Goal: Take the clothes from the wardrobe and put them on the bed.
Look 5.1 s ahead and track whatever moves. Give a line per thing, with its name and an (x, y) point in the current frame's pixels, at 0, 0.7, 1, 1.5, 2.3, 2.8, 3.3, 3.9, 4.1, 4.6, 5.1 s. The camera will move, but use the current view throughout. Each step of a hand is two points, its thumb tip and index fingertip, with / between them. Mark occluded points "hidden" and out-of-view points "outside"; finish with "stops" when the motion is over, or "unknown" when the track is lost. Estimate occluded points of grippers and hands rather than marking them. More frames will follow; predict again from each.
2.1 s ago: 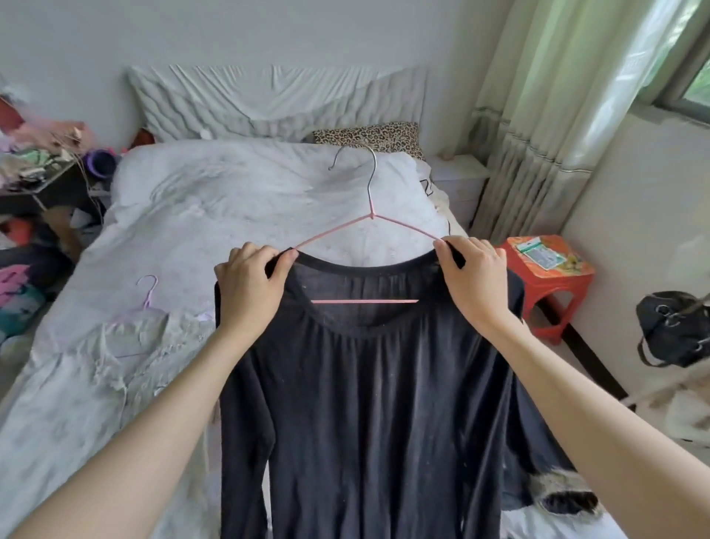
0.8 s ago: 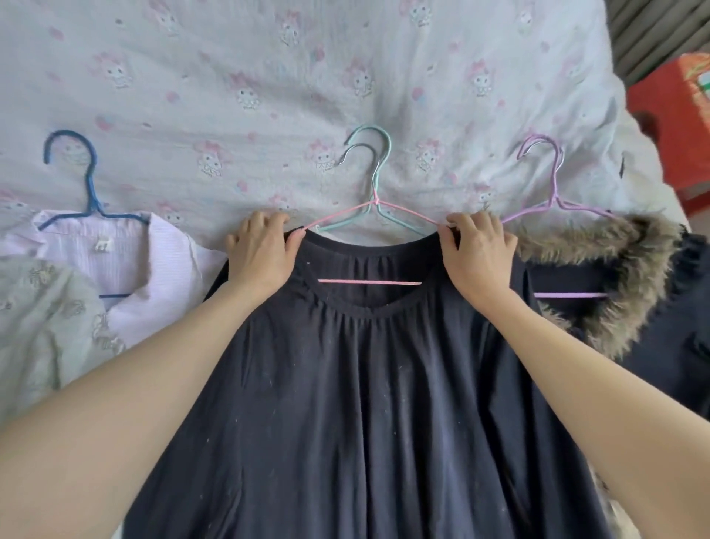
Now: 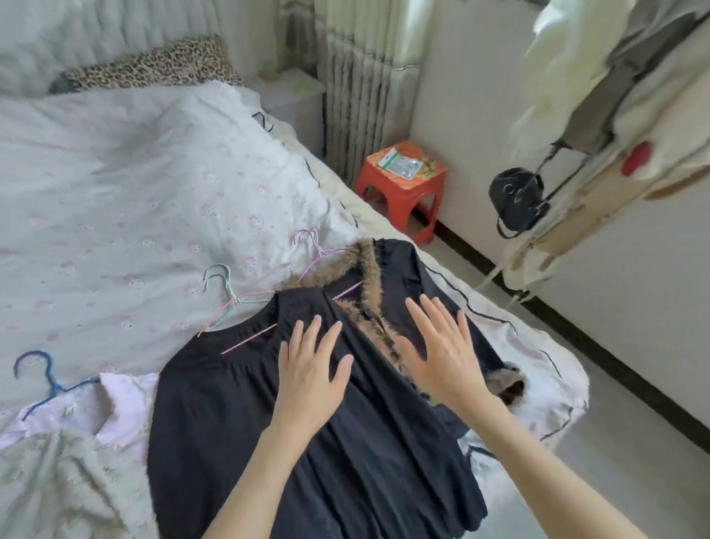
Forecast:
left hand: (351, 355)/(340, 319) outside unknown

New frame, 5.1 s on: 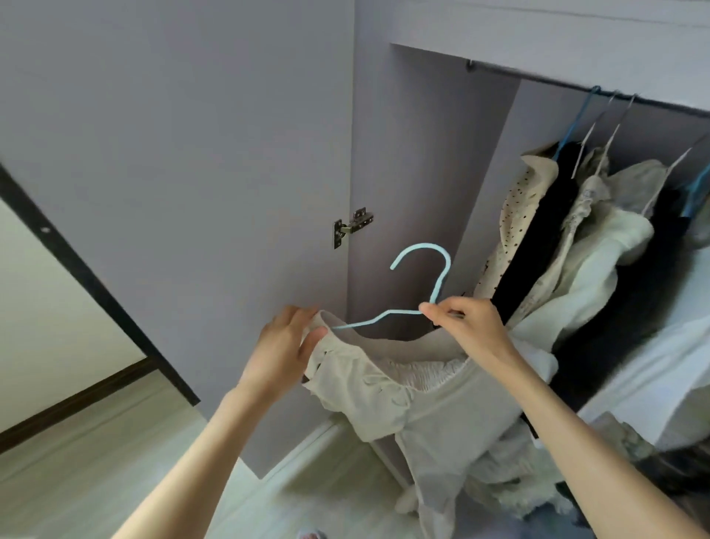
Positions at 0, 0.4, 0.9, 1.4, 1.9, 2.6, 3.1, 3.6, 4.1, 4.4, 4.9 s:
light grey drawstring pants on pale blue hanger: (433, 411) (331, 454) outside outside hidden hidden hidden hidden hidden hidden hidden
left hand: (319, 326)/(315, 309) (152, 408)/(163, 402) outside unknown
right hand: (421, 302)/(425, 322) (267, 336)/(286, 362) outside unknown

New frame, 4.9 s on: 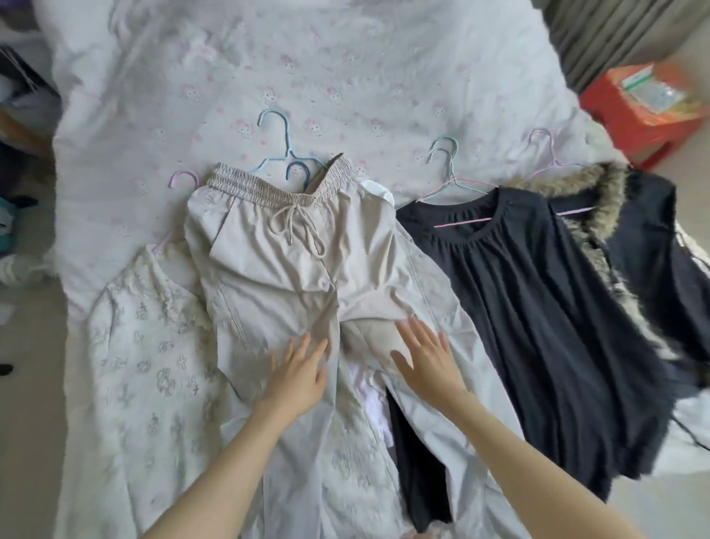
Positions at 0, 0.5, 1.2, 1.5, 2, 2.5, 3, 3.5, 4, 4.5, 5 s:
left hand: (324, 362)/(325, 331) (618, 497)/(606, 390) unknown
right hand: (394, 346)/(398, 313) outside unknown

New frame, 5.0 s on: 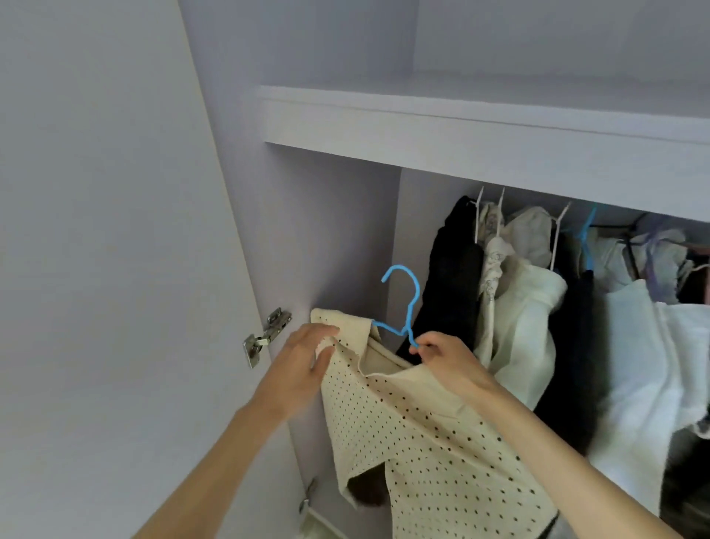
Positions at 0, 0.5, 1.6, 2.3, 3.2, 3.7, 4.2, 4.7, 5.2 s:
cream polka-dot pants on blue hanger: (427, 445) (444, 516) hidden hidden hidden hidden hidden hidden hidden
left hand: (329, 345)/(339, 325) (334, 443)/(325, 443) unknown
right hand: (419, 340)/(405, 342) (419, 410)/(414, 416) unknown

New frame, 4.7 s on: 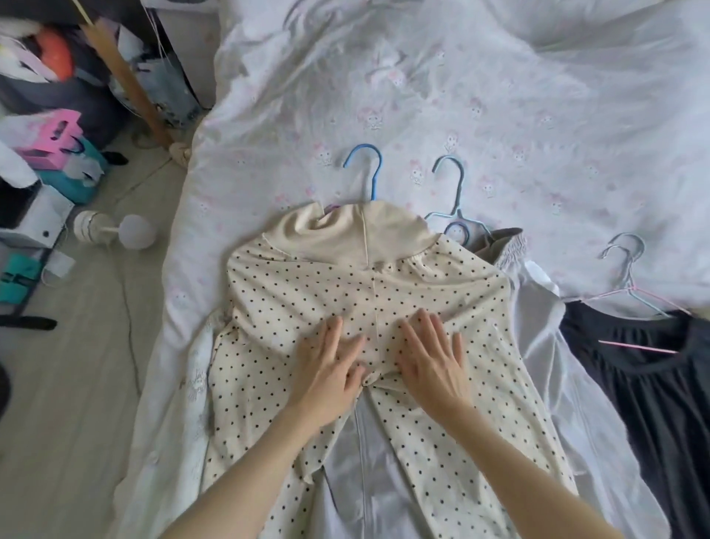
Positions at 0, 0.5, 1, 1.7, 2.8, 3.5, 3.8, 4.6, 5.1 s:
left hand: (363, 364)/(366, 327) (380, 533)/(382, 473) outside unknown
right hand: (400, 357)/(403, 324) outside/(463, 482) outside unknown

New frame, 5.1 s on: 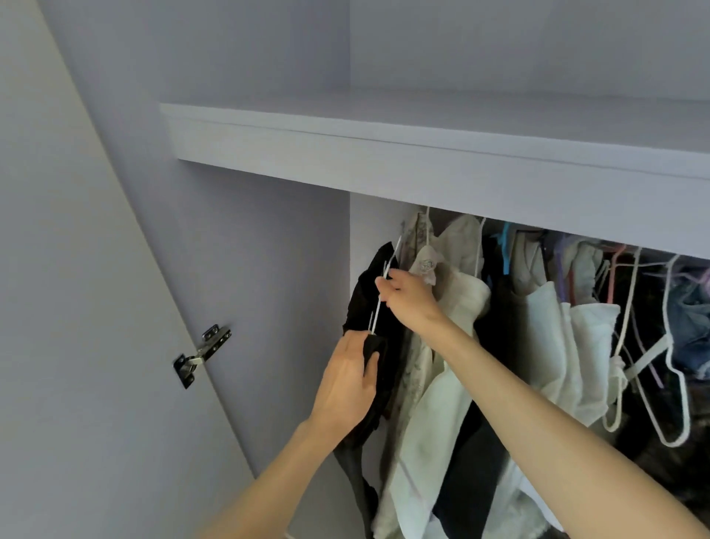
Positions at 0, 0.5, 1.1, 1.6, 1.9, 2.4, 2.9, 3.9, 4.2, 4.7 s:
black trousers on white wire hanger: (375, 383) outside outside hidden hidden hidden hidden hidden hidden hidden
left hand: (374, 349)/(379, 336) (284, 458)/(293, 432) outside unknown
right hand: (378, 277)/(379, 280) (342, 375)/(350, 403) outside outside unknown

